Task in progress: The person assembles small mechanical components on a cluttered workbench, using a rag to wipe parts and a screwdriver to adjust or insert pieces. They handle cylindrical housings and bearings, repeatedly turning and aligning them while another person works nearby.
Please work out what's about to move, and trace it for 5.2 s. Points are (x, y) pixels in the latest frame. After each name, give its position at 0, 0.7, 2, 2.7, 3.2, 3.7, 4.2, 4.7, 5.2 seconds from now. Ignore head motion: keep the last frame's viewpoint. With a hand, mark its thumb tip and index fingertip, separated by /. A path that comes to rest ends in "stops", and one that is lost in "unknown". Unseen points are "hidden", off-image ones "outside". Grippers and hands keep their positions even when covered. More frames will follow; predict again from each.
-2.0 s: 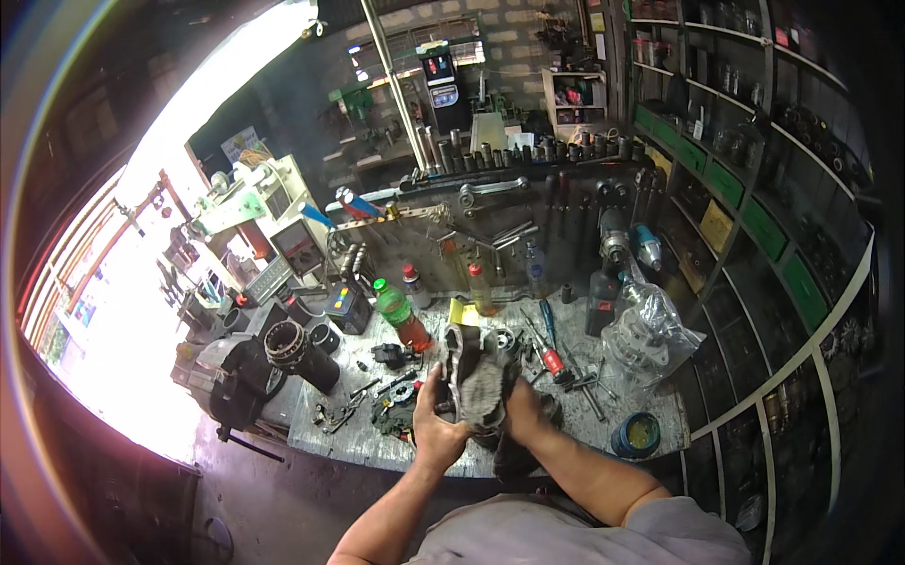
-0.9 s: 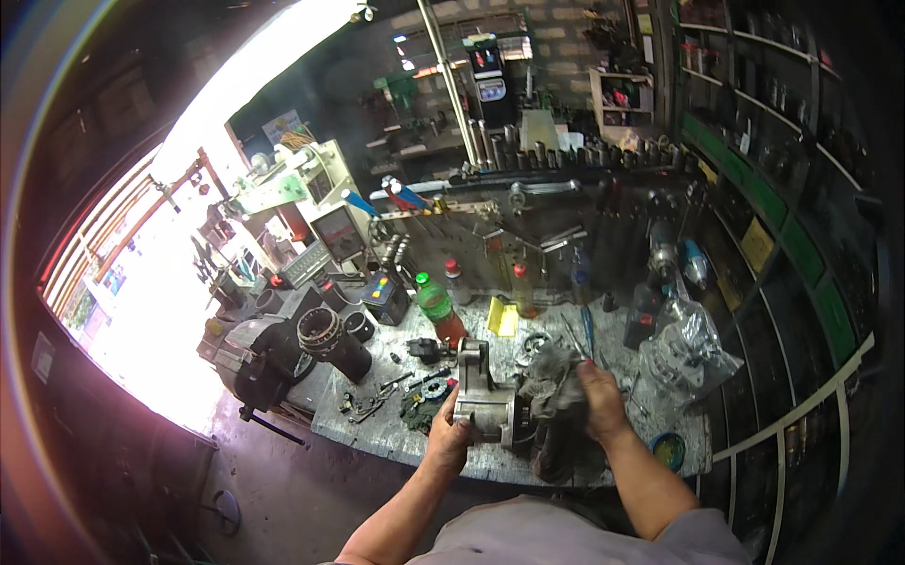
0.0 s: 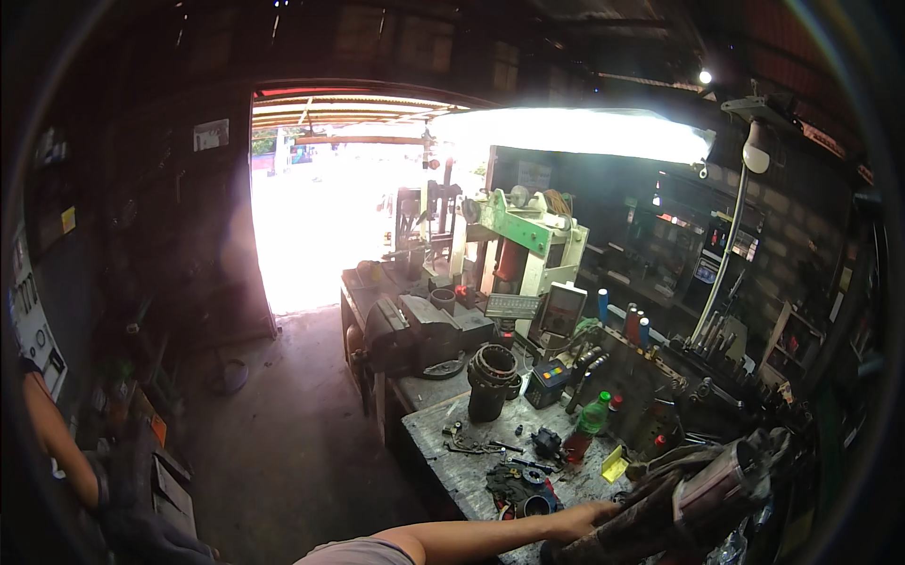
aluminium starter motor housing: (714, 487) (634, 496) (515, 508) (463, 530) outside outside outside outside (385, 558)
dirty grey rag: (665, 501) (645, 510) (544, 492) (434, 540) outside outside outside outside (431, 550)
left hand: (612, 527)/(622, 516) (628, 515)/(625, 485) (495, 483)/(519, 472) outside/(443, 542) outside outside outside outside (356, 563)/(358, 551)
right hand: (669, 503)/(665, 491) (627, 499)/(618, 486) (529, 507)/(544, 487) (481, 510)/(447, 512) (427, 562)/outside outside outside (408, 559)/(389, 559) (419, 550)/(409, 538)

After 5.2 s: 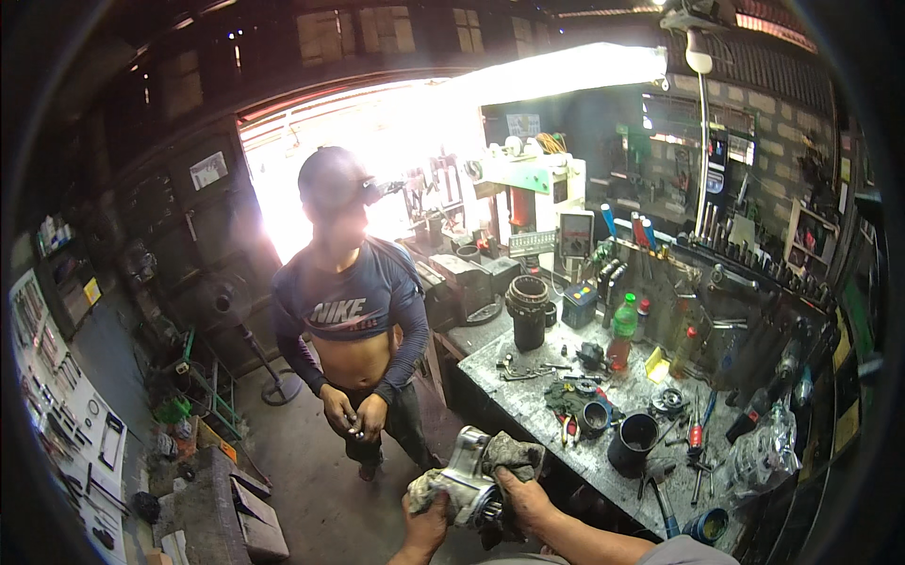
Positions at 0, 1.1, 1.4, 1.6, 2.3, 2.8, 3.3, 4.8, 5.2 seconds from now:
aluminium starter motor housing: (470, 480) (438, 505) (419, 504) (418, 488) hidden hidden (418, 501) (452, 460) (466, 478)
dirty grey rag: (509, 462) (478, 456) (474, 456) (458, 445) (445, 475) (442, 480) (463, 424) (509, 446) (430, 457)
left hand: (445, 489)/(445, 479) (426, 496)/(435, 483) (411, 493)/(423, 489) (432, 488)/(439, 484) (456, 509)/(440, 492) (424, 498)/(427, 489) (386, 496)/(398, 502) (396, 470)/(407, 460) (454, 490)/(430, 466)
right hand: (498, 465)/(487, 459) (451, 489)/(442, 470) (506, 424)/(452, 427) (441, 476)/(432, 444) (464, 471)/(471, 425) (446, 464)/(442, 425) (497, 408)/(471, 399) (476, 475)/(477, 453) (451, 476)/(451, 453)

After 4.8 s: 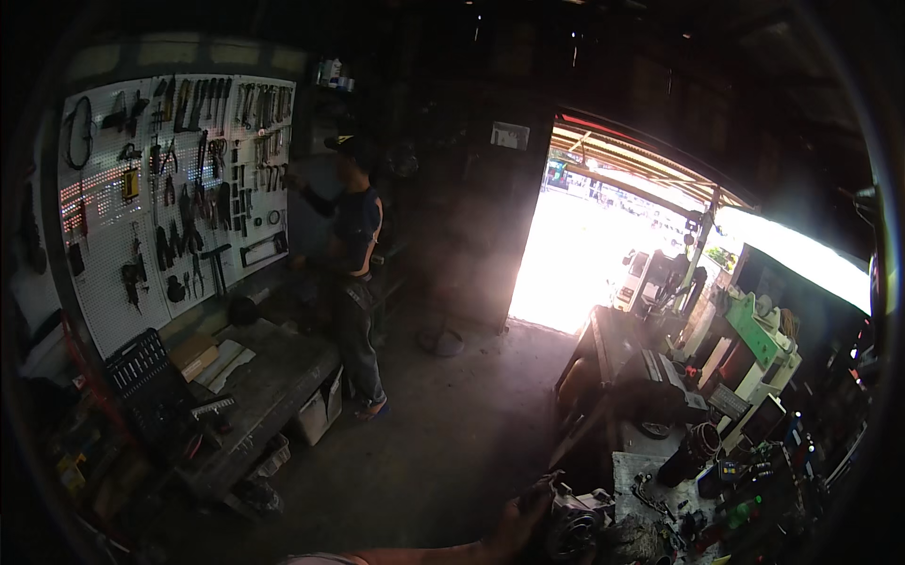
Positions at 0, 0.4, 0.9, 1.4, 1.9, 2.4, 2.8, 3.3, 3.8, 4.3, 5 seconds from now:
aluminium starter motor housing: (577, 520) (578, 540) outside (573, 547) (563, 543) (575, 539) (548, 523) (517, 506) (528, 540) outside outside
dirty grey rag: (622, 541) (573, 506) (571, 538) (553, 513) (550, 527) (602, 539) (593, 562) (575, 528) (518, 511) (543, 530) (497, 539)
left hand: (547, 497)/(554, 495) (576, 543)/(576, 514) (580, 557)/(580, 542) (558, 520)/(569, 520) (562, 536)/(548, 533) (571, 533)/(578, 519) (531, 510)/(554, 511) (502, 493)/(529, 490) (506, 563)/(529, 514) (515, 456)/(522, 456) (501, 500)/(501, 496)
right hand: (569, 542)/(586, 528) (564, 530)/(576, 514) (556, 539)/(565, 522) (565, 534)/(573, 519) (577, 524)/(584, 511) (579, 530)/(587, 516) (544, 554)/(564, 532) (527, 536)/(534, 528) outside/(595, 531) outside outside

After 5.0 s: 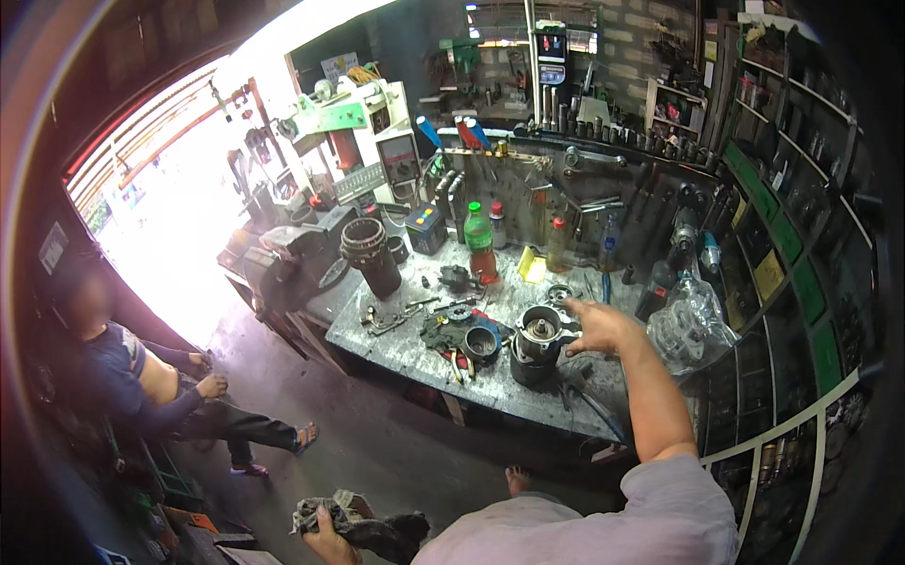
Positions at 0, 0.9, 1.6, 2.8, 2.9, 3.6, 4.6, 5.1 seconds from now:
dirty grey rag: (356, 525) (361, 486) (270, 328) (337, 292) stops
small steel ring gear: hidden hidden hidden (482, 320) (482, 320) (424, 343) (663, 406) (673, 398)
left hand: (315, 507)/(314, 500) (364, 485)/(353, 477) (248, 319)/(243, 308) (333, 353)/(330, 339) (341, 355)/(340, 342) (419, 349)/(427, 329) (446, 344)/(449, 336) (457, 367)/(460, 358)
right hand: (566, 346)/(569, 299) (422, 501)/(406, 478) (448, 412)/(449, 403) (483, 320)/(487, 314) (472, 323)/(478, 316) (432, 349)/(446, 332) (661, 408)/(666, 402) (651, 431)/(654, 430)

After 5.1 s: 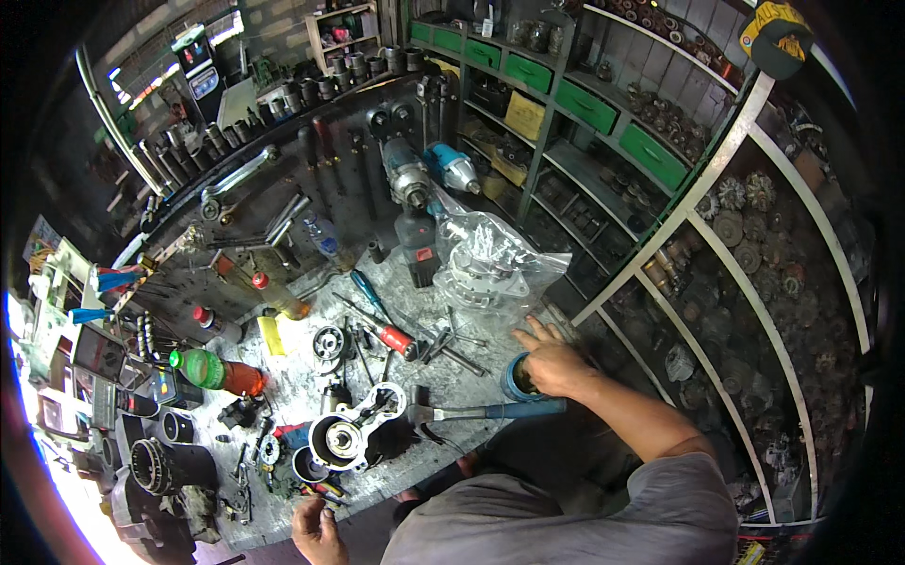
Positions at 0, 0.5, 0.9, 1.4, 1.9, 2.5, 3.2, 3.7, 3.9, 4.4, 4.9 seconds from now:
small steel ring gear: (535, 360) (540, 350) (372, 418) (353, 415) hidden hidden hidden hidden hidden hidden hidden
left hand: (325, 509)/(316, 498) (302, 506)/(298, 497) (306, 513)/(300, 504) (322, 537)/(314, 529) (334, 545)/(327, 538) (356, 544)/(348, 536) (344, 539)/(336, 530) (361, 558)/(349, 551) outside/(358, 562) outside outside
right hand: (535, 377)/(536, 371) (536, 355)/(530, 344) (376, 423)/(372, 399) (350, 420)/(346, 406) (370, 419)/(342, 415) (368, 420)/(346, 408) (372, 418)/(352, 404) (344, 357)/(338, 334) (373, 299)/(374, 285) (388, 328)/(381, 317) (382, 318)/(374, 307)

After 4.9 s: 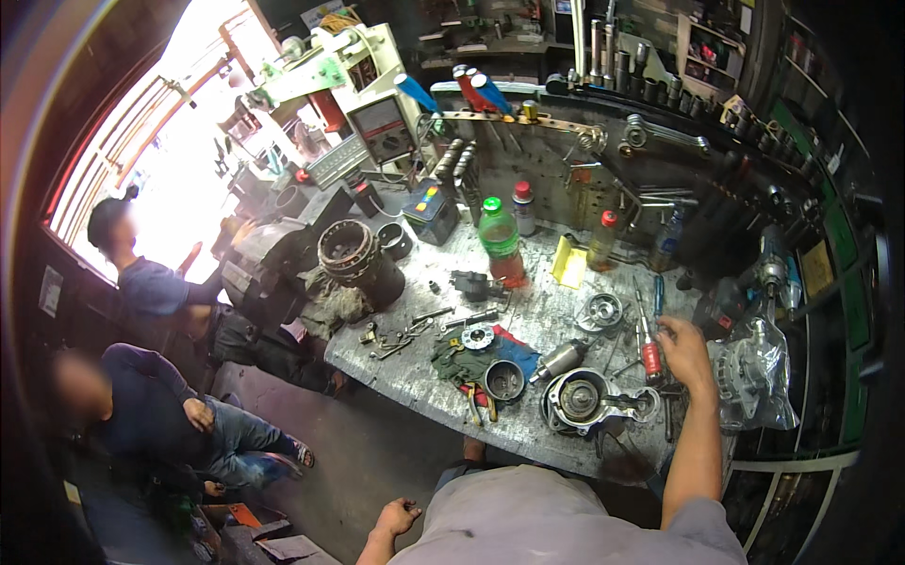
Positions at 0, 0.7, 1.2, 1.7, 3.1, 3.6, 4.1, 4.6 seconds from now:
round brush holder plate: (477, 336) (477, 336) (467, 338) hidden (452, 388) (452, 388) (445, 394) (453, 395)
left hand: (419, 510)/(411, 502) (470, 356)/(459, 336) (458, 345)/(455, 339) (450, 338)/(442, 325) (446, 381)/(458, 376) (450, 382)/(461, 371) (446, 384)/(452, 379) (452, 391)/(457, 386)
right hand: (662, 335)/(661, 320) (698, 396)/(706, 376) (682, 426)/(693, 407) (559, 424)/(557, 405) (466, 379)/(466, 376) (463, 380)/(454, 377) (457, 388)/(456, 379) (464, 396)/(464, 383)

